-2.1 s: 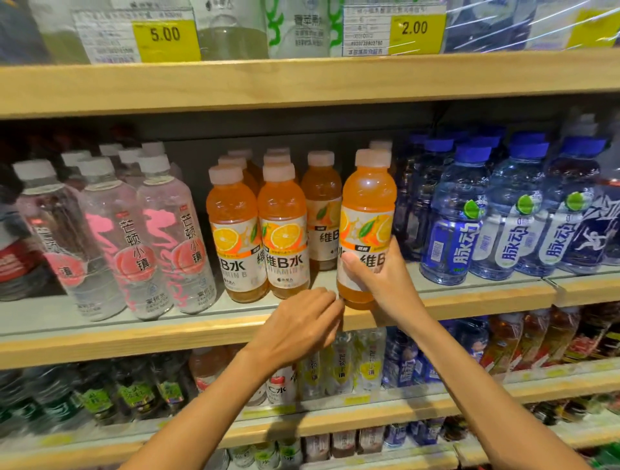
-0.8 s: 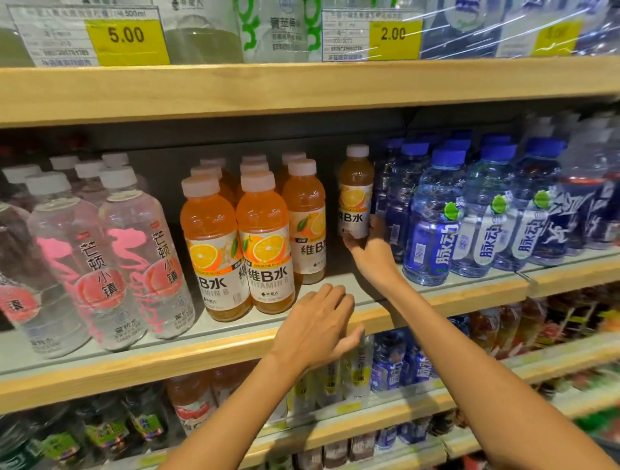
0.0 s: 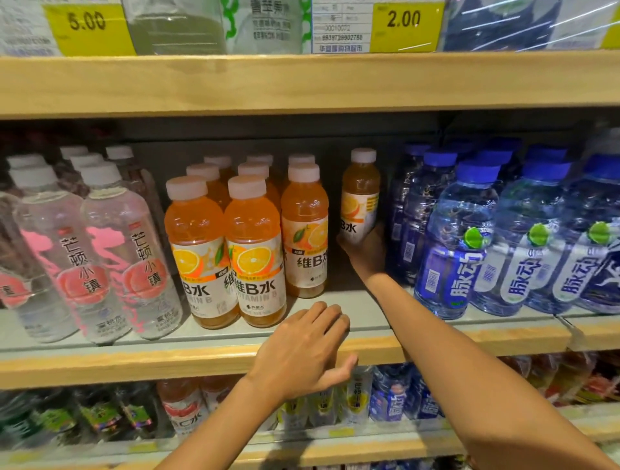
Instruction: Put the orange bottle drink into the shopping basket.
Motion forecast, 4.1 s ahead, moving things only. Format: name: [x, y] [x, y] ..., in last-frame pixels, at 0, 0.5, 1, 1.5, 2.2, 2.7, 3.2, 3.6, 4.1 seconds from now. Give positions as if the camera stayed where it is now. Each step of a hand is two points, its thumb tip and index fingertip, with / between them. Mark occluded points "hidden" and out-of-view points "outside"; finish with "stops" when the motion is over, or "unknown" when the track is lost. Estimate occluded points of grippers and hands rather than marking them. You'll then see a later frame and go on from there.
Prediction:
orange vitamin drink bottle: [359, 199] [367, 220] [374, 282] [363, 298] [368, 289] [366, 303] [360, 298] [357, 262] [356, 285]
left hand: [358, 353]/[342, 326] [354, 351]/[340, 327] [388, 226]/[380, 219] [382, 239]/[389, 222] [385, 214]/[353, 203] [404, 238]/[398, 206] [357, 218]/[359, 206] [385, 192]/[352, 188] [387, 206]/[398, 190]
right hand: [339, 234]/[367, 221] [339, 257]/[364, 241] [334, 337]/[368, 285] [391, 334]/[317, 312] [337, 336]/[366, 312] [388, 345]/[320, 312] [336, 361]/[324, 315] [335, 319]/[377, 281] [369, 360]/[320, 300]

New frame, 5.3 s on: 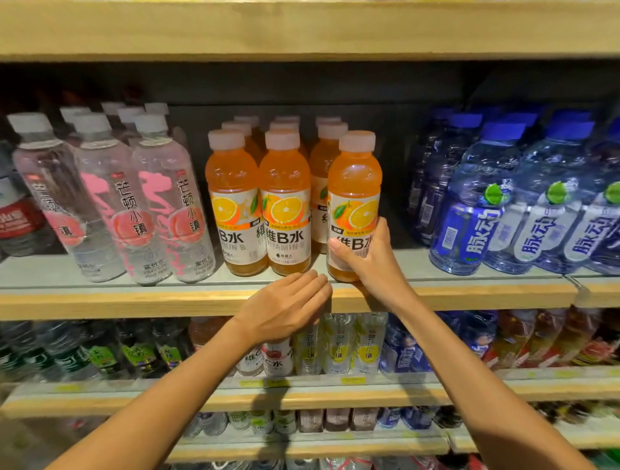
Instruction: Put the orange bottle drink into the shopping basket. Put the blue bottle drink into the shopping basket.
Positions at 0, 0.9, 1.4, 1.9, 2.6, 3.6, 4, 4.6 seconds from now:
orange vitamin drink bottle: [353, 207] [337, 203] stops
blue drink bottle with blue label: [479, 199] [479, 199] [465, 200] [457, 201] [443, 218] [441, 236] [424, 237] [445, 257]
left hand: [319, 299]/[326, 282] [391, 292]/[386, 282] [417, 288]/[403, 282] [417, 287]/[400, 280] [480, 170]/[450, 162] [426, 175]/[419, 183] [445, 186]/[421, 179] [479, 205]/[478, 208]
right hand: [327, 242]/[357, 220] [456, 246]/[480, 232] [440, 238]/[483, 227] [423, 230]/[462, 221] [420, 282]/[442, 236] [419, 278]/[427, 265] [432, 292]/[432, 261] [465, 281]/[382, 287]

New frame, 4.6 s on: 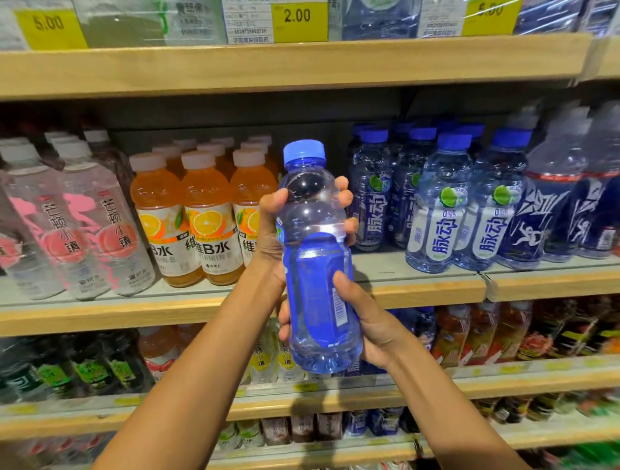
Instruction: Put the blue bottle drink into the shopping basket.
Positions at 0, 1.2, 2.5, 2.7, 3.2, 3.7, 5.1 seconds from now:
blue drink bottle with blue label: [317, 258] [309, 246] [310, 198] [299, 191] [298, 179] stops
blue drink bottle with blue label: [371, 191] [371, 191] [371, 191] [371, 191] [371, 191] [371, 191] [345, 231]
left hand: [347, 211]/[354, 214] [329, 185]/[339, 177] [311, 299]/[309, 279] [311, 300]/[310, 280] [316, 298]/[311, 284] [344, 297]/[331, 282] [357, 181]/[351, 181]
right hand: [322, 277]/[279, 289] [330, 297]/[309, 269] [302, 229]/[313, 222] [290, 217]/[327, 199] [320, 219]/[335, 212] [350, 224]/[390, 208] [322, 277]/[340, 246]

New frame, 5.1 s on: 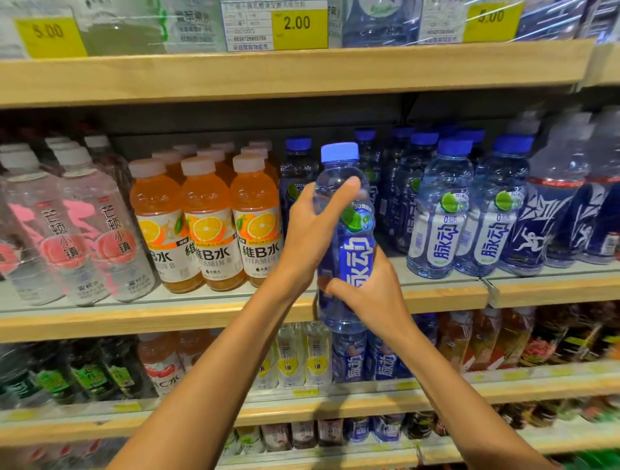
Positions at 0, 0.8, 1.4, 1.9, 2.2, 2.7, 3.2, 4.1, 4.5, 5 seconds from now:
blue drink bottle with blue label: [345, 237] [321, 254] [342, 227] [324, 235] [328, 246] [329, 227] [307, 217] [291, 198] [300, 186] [300, 186]
blue drink bottle with blue label: [366, 170] [366, 170] [366, 170] [366, 170] [366, 170] [366, 170] [366, 170] [366, 170] [366, 170] [354, 179]
left hand: [357, 187]/[352, 187] [322, 192]/[373, 181] [353, 185]/[341, 177] [334, 188]/[333, 182] unknown
right hand: [322, 284]/[340, 252] [342, 264]/[265, 295] [320, 272]/[346, 254] [356, 269]/[338, 256] [345, 262]/[289, 275] [326, 269]/[312, 259] [311, 255]/[319, 234] [289, 228]/[310, 210] [351, 219]/[365, 210] [338, 228]/[376, 210]

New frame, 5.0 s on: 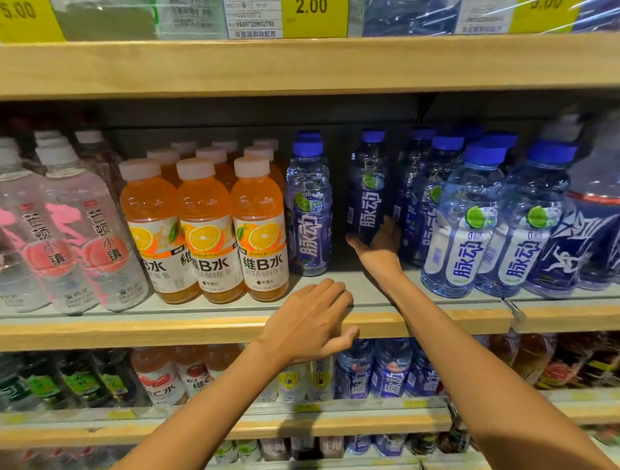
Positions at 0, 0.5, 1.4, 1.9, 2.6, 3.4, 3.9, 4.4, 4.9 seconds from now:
blue drink bottle with blue label: [369, 187] [367, 184] [377, 257] [357, 274] [344, 275] [325, 277] [314, 303] [341, 247] [314, 231]
left hand: [359, 322]/[346, 304] [359, 324]/[345, 304] [343, 200]/[350, 213] [374, 200]/[362, 204] [324, 176]/[358, 199] [331, 197]/[339, 201] [300, 210]/[353, 207] [293, 266]/[297, 268] [288, 335]/[298, 307]
right hand: [347, 235]/[388, 217] [342, 224]/[373, 208] [345, 311]/[370, 275] [350, 315]/[346, 282] [345, 324]/[319, 301] [350, 308]/[342, 284] [302, 334]/[288, 313] [312, 289]/[338, 256] [299, 262]/[324, 242]

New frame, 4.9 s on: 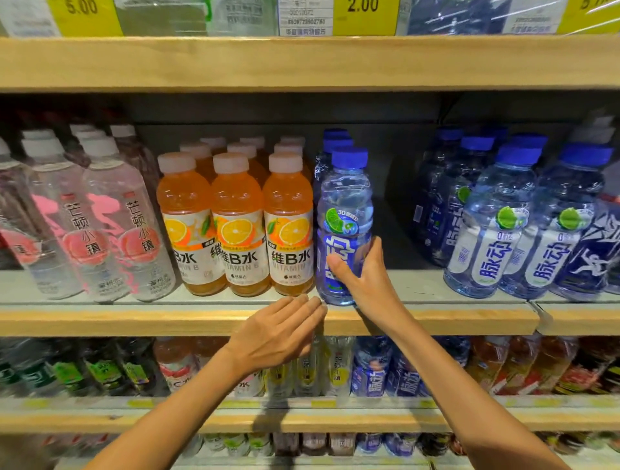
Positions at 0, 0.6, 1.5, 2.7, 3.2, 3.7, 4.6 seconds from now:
blue drink bottle with white label: [494, 222] [494, 222] [481, 219] [463, 250] [503, 277] [494, 246] [491, 275]
left hand: [314, 329]/[323, 302] [328, 321]/[332, 299] [434, 312]/[417, 300] [506, 201]/[484, 191] [548, 202]/[549, 189] [452, 182]/[456, 196] [529, 204]/[530, 192]
right hand: [327, 258]/[349, 239] [356, 256]/[375, 237] [458, 268]/[498, 246] [420, 300]/[456, 255] [516, 299]/[418, 308] [475, 288]/[467, 263] [503, 305]/[416, 307]

